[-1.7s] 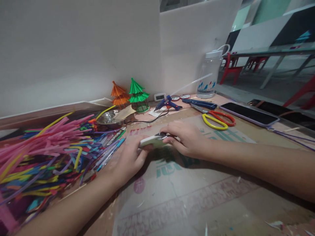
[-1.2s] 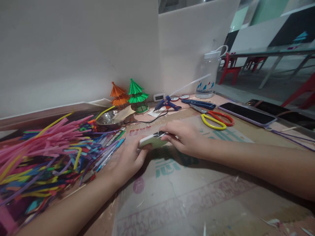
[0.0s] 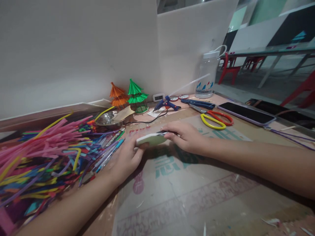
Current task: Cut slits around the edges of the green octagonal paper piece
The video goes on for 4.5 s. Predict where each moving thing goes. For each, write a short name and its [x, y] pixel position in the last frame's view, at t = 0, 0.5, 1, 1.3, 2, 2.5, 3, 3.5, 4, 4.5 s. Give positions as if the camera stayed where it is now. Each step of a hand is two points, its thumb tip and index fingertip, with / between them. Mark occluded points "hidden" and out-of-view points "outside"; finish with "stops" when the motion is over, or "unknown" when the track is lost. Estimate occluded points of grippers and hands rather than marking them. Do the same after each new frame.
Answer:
light green octagonal piece: [151, 140] [151, 140] [149, 136] [150, 137] [153, 140] [153, 141] [150, 136] [149, 132] [151, 134] [153, 136]
small pink-handled scissors: [165, 132] [166, 133] [166, 123] [167, 124] [164, 131] [164, 132] [169, 128] [168, 122] [167, 127] [166, 130]
left hand: [144, 143]/[146, 139] [144, 144]/[146, 139] [144, 139]/[143, 135] [146, 140]/[145, 133] [147, 146]/[147, 136] [148, 147]/[148, 137] [150, 140]/[145, 132] [143, 137]/[143, 131] [143, 140]/[144, 135] [143, 141]/[145, 137]
right hand: [164, 134]/[159, 132] [163, 135]/[160, 135] [166, 124]/[163, 126] [165, 127]/[161, 125] [163, 133]/[158, 129] [163, 134]/[159, 133] [162, 132]/[162, 132] [164, 124]/[163, 128] [165, 128]/[159, 127] [165, 130]/[161, 132]

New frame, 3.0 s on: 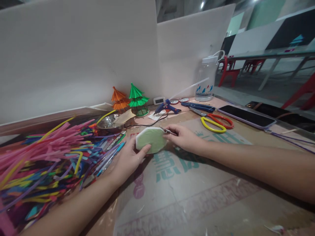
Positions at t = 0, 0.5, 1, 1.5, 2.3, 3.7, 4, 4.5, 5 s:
light green octagonal piece: [151, 140] [149, 135] [152, 138] [153, 140] [140, 132] [142, 131] stops
small pink-handled scissors: [170, 132] [169, 126] [168, 130] [167, 133] [163, 140] [187, 124] [187, 124] [186, 160] [233, 182]
left hand: [150, 144]/[146, 135] [143, 140]/[144, 134] [144, 143]/[144, 138] [144, 145]/[146, 140] [138, 133]/[135, 127] [173, 179]/[175, 160] [163, 152]/[164, 143] [150, 142]/[153, 142] [149, 143]/[152, 143]
right hand: [162, 136]/[163, 135] [165, 128]/[164, 131] [166, 132]/[160, 131] [166, 133]/[162, 135] [163, 143]/[161, 139] [175, 122]/[172, 129] [174, 122]/[170, 130] [173, 168]/[161, 178] [195, 191]/[228, 213]

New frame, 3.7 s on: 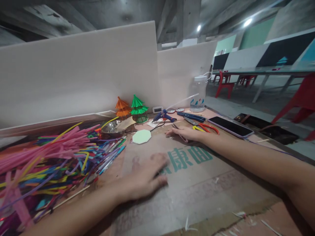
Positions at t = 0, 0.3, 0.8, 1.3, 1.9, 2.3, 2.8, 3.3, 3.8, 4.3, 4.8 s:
light green octagonal piece: [142, 136] [142, 136] [142, 136] [142, 136] [142, 136] [141, 134] [145, 132] [153, 132] [164, 122] [165, 121] [157, 126]
small pink-handled scissors: [179, 131] [180, 131] [174, 159] [206, 175] [222, 159] [230, 151] [176, 134] [169, 126] [177, 120] [177, 119] [173, 125]
left hand: [165, 177]/[167, 162] [157, 154]/[159, 147] [147, 146]/[150, 147] [146, 147]/[149, 147] [147, 148]/[149, 148] [141, 140]/[137, 132] [146, 133]/[142, 124] [148, 144]/[149, 138] [155, 146]/[153, 137] [164, 140]/[162, 135] [143, 138]/[142, 137]
right hand: [169, 129]/[167, 135] [168, 129]/[165, 136] [163, 165]/[154, 174] [178, 182]/[203, 199] unknown

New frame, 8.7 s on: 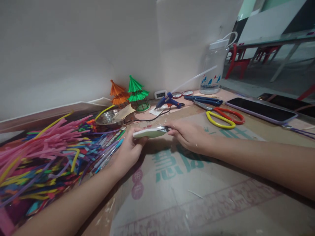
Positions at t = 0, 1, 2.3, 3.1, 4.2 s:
small pink-handled scissors: [166, 129] [164, 131] [173, 132] [167, 128] [168, 122]
right hand: [166, 130]/[160, 127] [166, 133]/[159, 130] [172, 135]/[168, 135] [167, 131]/[162, 129] [169, 124]/[165, 122]

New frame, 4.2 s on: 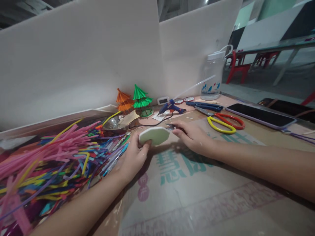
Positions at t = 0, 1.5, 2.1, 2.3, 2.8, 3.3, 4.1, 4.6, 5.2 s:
light green octagonal piece: [154, 136] [154, 139] [157, 140] [156, 139] [155, 139] [155, 140] [156, 141] stops
small pink-handled scissors: [172, 127] [170, 132] [178, 134] [173, 132] [169, 133] [169, 137] [169, 138] [169, 137] [167, 140]
left hand: [150, 140]/[148, 135] [148, 143]/[153, 138] [156, 144]/[153, 138] [154, 142]/[150, 138] [152, 143]/[150, 140] [151, 143]/[149, 141] [151, 144]/[151, 140] stops
right hand: [172, 129]/[168, 127] [171, 135]/[168, 135] [170, 138]/[171, 138] [171, 137]/[168, 134] [170, 136]/[166, 134] [170, 139]/[167, 138] [170, 141]/[166, 138] [171, 139]/[167, 138] [170, 141]/[168, 142]

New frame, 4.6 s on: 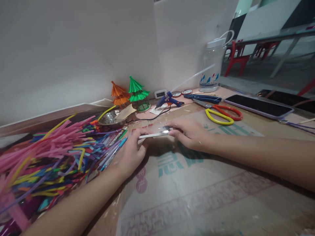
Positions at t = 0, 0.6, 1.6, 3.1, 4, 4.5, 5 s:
small pink-handled scissors: [167, 130] [165, 133] [168, 124] [169, 125] [167, 126] [167, 126] [170, 117]
right hand: [168, 132]/[164, 131] [167, 133]/[165, 136] [170, 127]/[164, 124] [169, 126]/[165, 127] [168, 128]/[164, 127] [168, 128]/[163, 127] [170, 119]/[168, 119]

